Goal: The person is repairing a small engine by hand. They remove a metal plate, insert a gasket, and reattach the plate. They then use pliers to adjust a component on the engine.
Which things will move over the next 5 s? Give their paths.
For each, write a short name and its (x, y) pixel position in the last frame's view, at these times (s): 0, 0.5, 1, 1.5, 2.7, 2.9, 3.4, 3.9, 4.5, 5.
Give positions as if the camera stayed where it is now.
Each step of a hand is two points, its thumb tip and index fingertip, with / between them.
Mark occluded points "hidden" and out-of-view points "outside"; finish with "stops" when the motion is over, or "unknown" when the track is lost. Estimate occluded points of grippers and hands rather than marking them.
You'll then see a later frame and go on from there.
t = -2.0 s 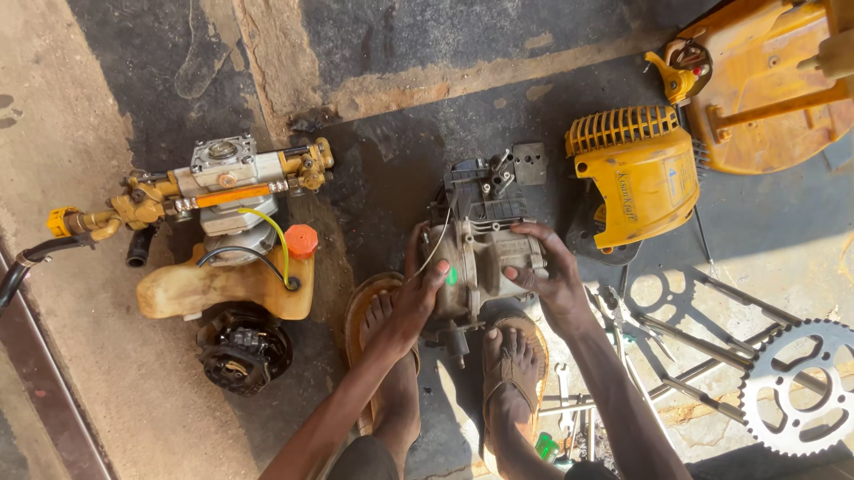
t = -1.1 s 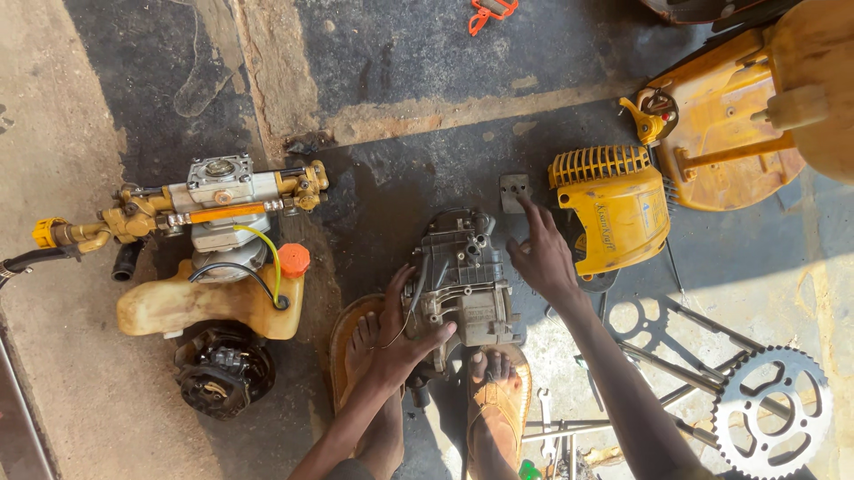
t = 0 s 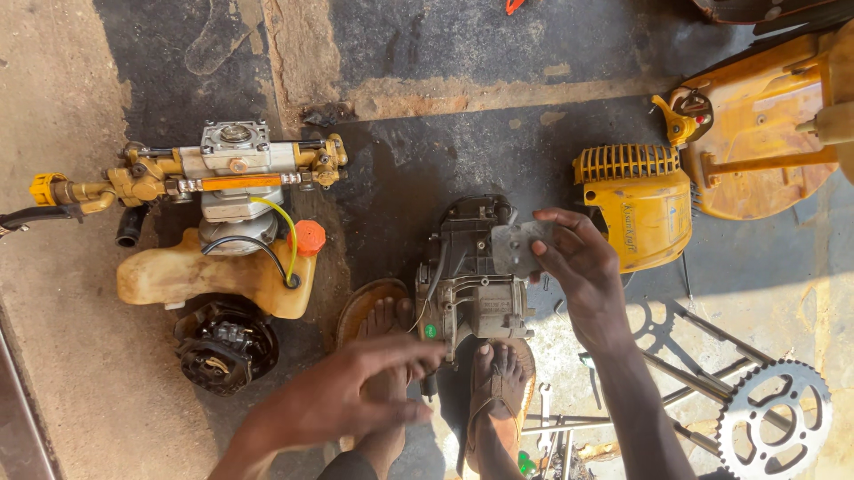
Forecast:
grey metal plate with holes: (520, 249) (506, 239) (510, 242) (497, 251) (499, 244) (500, 245) stops
left hand: (421, 408)/(428, 348) (490, 243)/(489, 237) (495, 246)/(491, 223) (478, 257)/(477, 237) (482, 238)/(476, 233) (481, 238)/(478, 233) (481, 239)/(480, 237) (480, 240)/(477, 237) (485, 242)/(478, 226) (481, 281)/(483, 241)
right hand: (536, 248)/(538, 218) (542, 225)/(535, 207) (504, 252)/(508, 215) (505, 240)/(500, 221) (519, 240)/(511, 215) (522, 240)/(513, 216) (510, 240)/(510, 226) (508, 235)/(509, 227) (534, 245)/(519, 219) (515, 258)/(524, 215)

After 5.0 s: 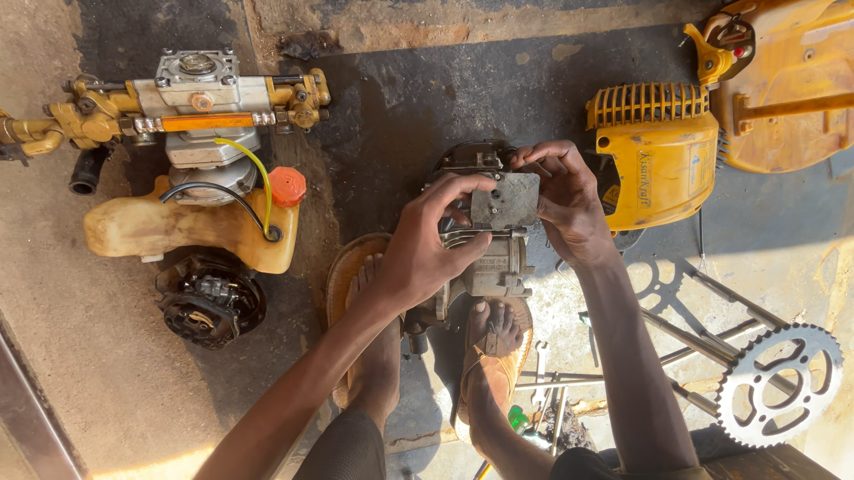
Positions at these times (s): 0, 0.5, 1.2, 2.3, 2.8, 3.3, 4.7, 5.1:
left hand: (484, 233)/(488, 190) (470, 231)/(482, 211) (478, 184)/(477, 164) (488, 188)/(487, 160) (490, 194)/(492, 160) (487, 194)/(492, 166) (483, 206)/(494, 171) (478, 200)/(487, 166)
right hand: (522, 209)/(534, 162) (526, 204)/(532, 169) (523, 198)/(530, 169) (531, 199)/(533, 169) (532, 195)/(533, 169) (530, 193)/(541, 164) (522, 169)/(532, 148) (514, 177)/(524, 152)

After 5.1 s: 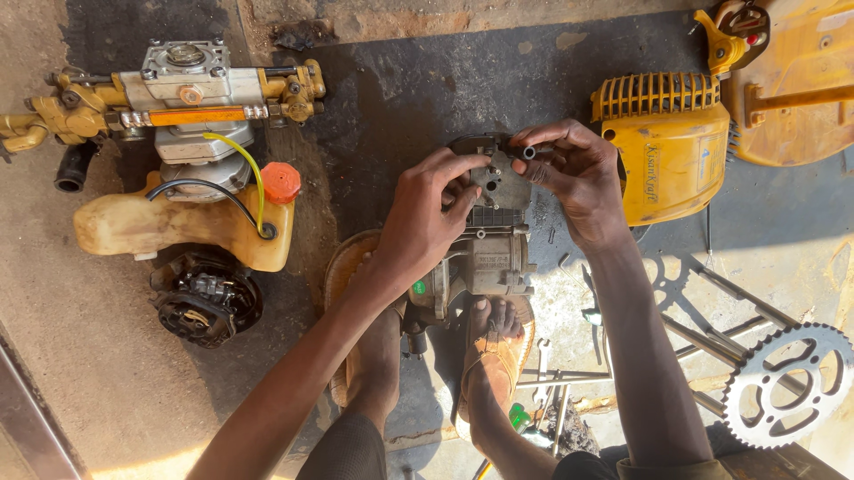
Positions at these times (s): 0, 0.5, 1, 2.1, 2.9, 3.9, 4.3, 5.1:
grey metal plate with holes: (502, 183) (501, 181) (501, 180) (510, 165) stops
small silver carburetor: (209, 285) (209, 285) (209, 285) (209, 285) (238, 269) (211, 283) (213, 286) (457, 262)
round black air filter housing: (192, 316) (192, 316) (192, 316) (212, 299) (237, 285) (215, 296) (217, 298) (180, 293)
left hand: (481, 194)/(490, 159) (477, 190)/(478, 151) (483, 194)/(481, 150) (273, 295)/(212, 258) (269, 288)/(246, 244) (266, 297)/(223, 259) (273, 301)/(237, 263) (483, 287)/(466, 223)
right hand: (517, 170)/(528, 144) (516, 189)/(526, 160) (519, 181)/(531, 152) (602, 309)/(603, 299) (605, 327)/(610, 317) (574, 329)/(578, 312) (571, 333)/(573, 311) (499, 298)/(506, 257)

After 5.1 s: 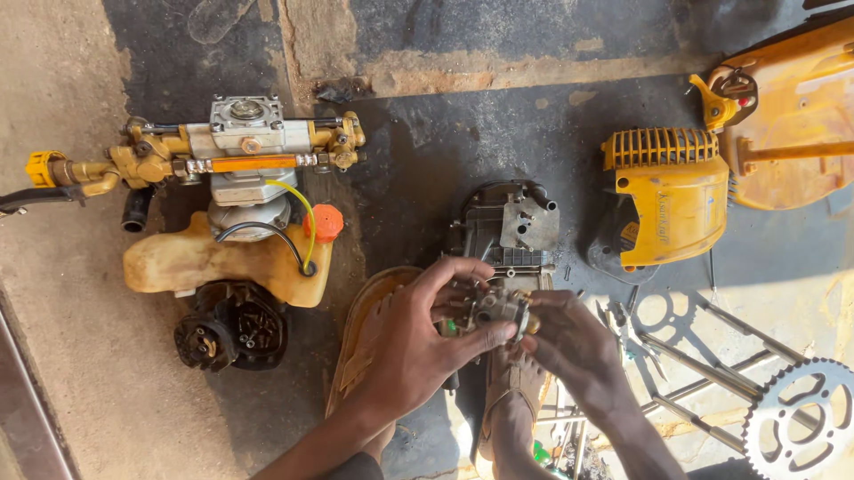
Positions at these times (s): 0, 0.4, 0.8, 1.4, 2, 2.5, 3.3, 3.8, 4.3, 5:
small silver carburetor: (499, 315) (535, 273) (543, 235) (541, 226) (539, 238) (538, 234) (537, 229) (538, 233) (535, 232) (529, 236)
left hand: (515, 337)/(495, 275) (514, 298)/(514, 228) (514, 253)/(515, 201) (516, 249)/(519, 200) (513, 260)/(520, 207) (516, 256)/(525, 201) (516, 246)/(532, 206) (517, 262)/(532, 208) (520, 256)/(522, 198) (517, 275)/(519, 209)
right hand: (522, 346)/(524, 305) (559, 290)/(556, 249) (564, 246)/(563, 214) (564, 235)/(558, 205) (562, 247)/(559, 213) (560, 241)/(554, 207) (561, 238)/(558, 208) (562, 241)/(560, 209) (559, 245)/(559, 211) (551, 251)/(557, 214)

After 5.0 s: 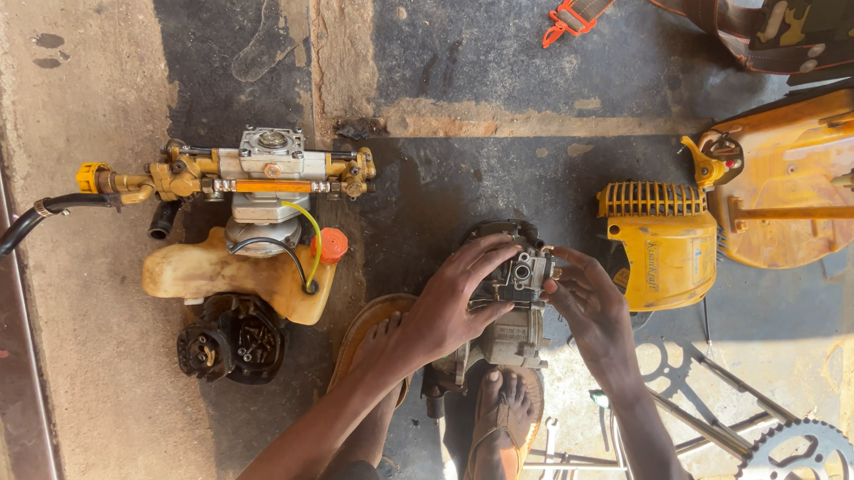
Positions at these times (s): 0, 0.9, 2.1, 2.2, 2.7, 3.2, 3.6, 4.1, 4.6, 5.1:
left hand: (511, 311)/(517, 246) (511, 291)/(524, 244) (516, 296)/(522, 252) (520, 297)/(523, 253) (525, 298)/(519, 258) (525, 301)/(523, 252) (517, 301)/(520, 250) stops
right hand: (546, 290)/(555, 254) (535, 294)/(555, 254) (540, 159)/(503, 161) (590, 146)/(535, 153) (571, 175)/(531, 180) (568, 205)/(530, 201) (544, 207)/(515, 181) (558, 188)/(531, 168) (546, 190)/(526, 174) (522, 192)/(514, 171)

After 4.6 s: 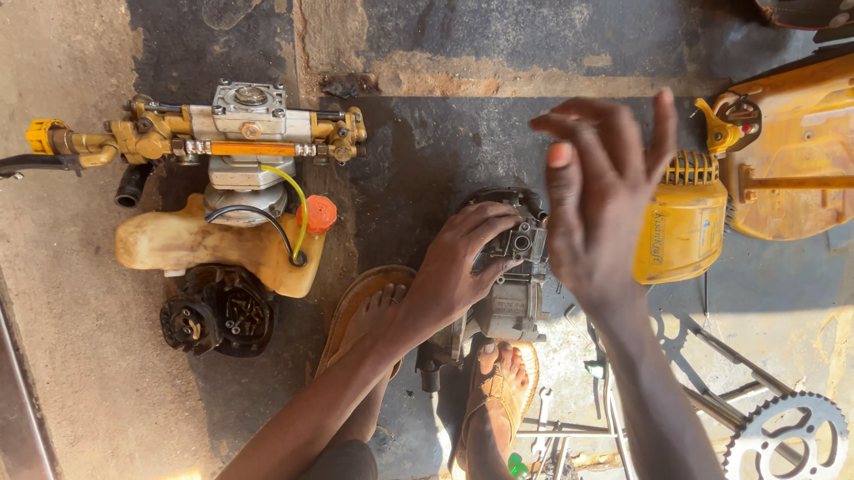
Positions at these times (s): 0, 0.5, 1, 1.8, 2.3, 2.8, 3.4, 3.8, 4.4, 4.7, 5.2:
left hand: (514, 269)/(518, 221) (515, 269)/(517, 223) (515, 269)/(518, 221) (504, 277)/(518, 218) (508, 257)/(507, 212) (512, 241)/(507, 216) stops
right hand: (553, 152)/(530, 135) (526, 154)/(517, 132) (578, 151)/(548, 128) (564, 142)/(518, 149) (537, 234)/(554, 200) (537, 245)/(547, 211) (535, 243)/(547, 203) (534, 242)/(549, 202) (559, 225)/(540, 206) (551, 220)/(531, 203) (539, 223)/(533, 221)

